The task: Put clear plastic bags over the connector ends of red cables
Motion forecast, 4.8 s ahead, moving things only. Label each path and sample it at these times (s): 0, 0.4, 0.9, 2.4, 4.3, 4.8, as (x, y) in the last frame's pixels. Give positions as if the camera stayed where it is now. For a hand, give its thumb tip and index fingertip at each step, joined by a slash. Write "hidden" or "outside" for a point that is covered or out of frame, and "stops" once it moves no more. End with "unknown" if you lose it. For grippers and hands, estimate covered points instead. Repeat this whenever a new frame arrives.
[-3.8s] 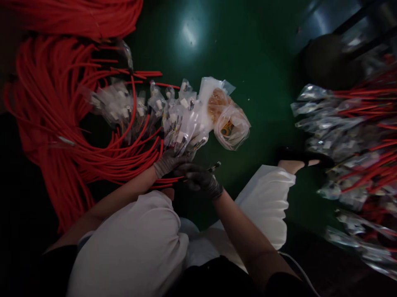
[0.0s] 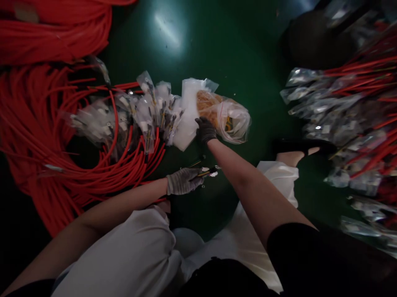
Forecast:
red cable with connector end: (208, 172) (207, 166) (189, 141) (202, 160) (200, 155) (201, 149)
small clear plastic bag: hidden (195, 132) (197, 139) (212, 168) (203, 152) (204, 147)
left hand: (202, 180)/(210, 177) (212, 176)/(204, 181) (196, 147)/(194, 150) (202, 165)/(204, 157) (199, 165)/(199, 170) (200, 162)/(196, 165)
right hand: (199, 130)/(196, 121) (200, 137)/(197, 131) (201, 140)/(198, 141) (216, 160)/(208, 164) (200, 167)/(202, 159) (220, 140)/(219, 139)

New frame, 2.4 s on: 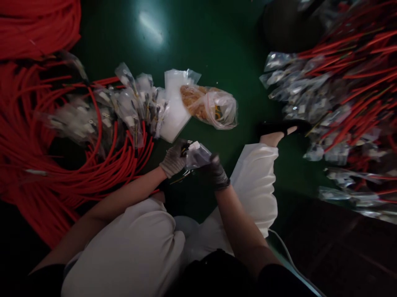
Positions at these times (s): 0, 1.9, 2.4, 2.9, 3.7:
red cable with connector end: (190, 149) (188, 144) (188, 138) (181, 134) (189, 143)
small clear plastic bag: (198, 154) (189, 141) (190, 135) (181, 132) (188, 137)
plastic bag of rubber bands: (210, 106) (210, 106) (209, 113) (209, 115) (206, 114)
left hand: (189, 152)/(190, 145) (186, 154)/(188, 158) (186, 149)/(183, 154) (182, 143)/(180, 149) (187, 151)/(189, 148)
right hand: (200, 145)/(194, 150) (187, 154)/(188, 147) (207, 129)/(205, 128) (214, 127)/(214, 126) (184, 131)/(185, 121)

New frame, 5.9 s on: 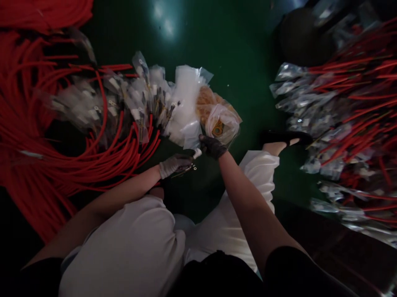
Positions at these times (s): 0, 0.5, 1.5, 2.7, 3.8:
red cable with connector end: (194, 155) (178, 138) (180, 141) (191, 154) (177, 141)
small clear plastic bag: (193, 134) (193, 149) (212, 154) (203, 147) (180, 134)
left hand: (195, 164)/(189, 167) (188, 156)/(181, 148) (186, 154)/(182, 150) (182, 155)/(182, 153) (185, 151)/(185, 146)
right hand: (196, 135)/(204, 140) (201, 143)/(209, 155) (193, 159)/(196, 157) (186, 159)/(189, 157) (201, 135)/(204, 138)

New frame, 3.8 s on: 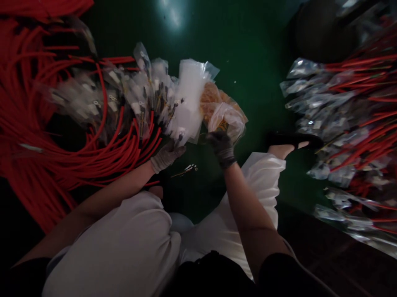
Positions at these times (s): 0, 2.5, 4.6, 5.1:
red cable with connector end: (178, 139) (176, 111) stops
red cable with connector end: (188, 169) (193, 178) (186, 157) (182, 151)
small clear plastic bag: (182, 132) (177, 109) stops
small clear plastic bag: hidden (197, 136) (192, 152) (185, 146)
left hand: (186, 150)/(186, 145) (187, 185)/(183, 187) (179, 159)/(177, 159) unknown
right hand: (203, 134)/(206, 137) (202, 134)/(206, 137) (177, 171)/(180, 166) (202, 149)/(204, 147)

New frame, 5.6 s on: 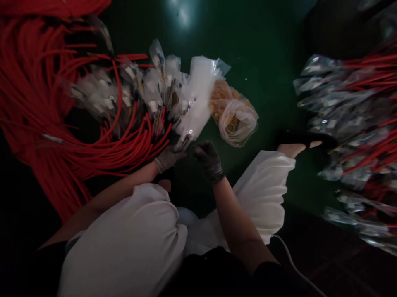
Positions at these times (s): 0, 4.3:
red cable with connector end: (187, 138) (187, 100)
small clear plastic bag: (189, 134) (188, 98)
left hand: (189, 152)/(186, 153) (171, 144)/(171, 130)
right hand: (194, 149)/(199, 148) (212, 141)/(213, 143)

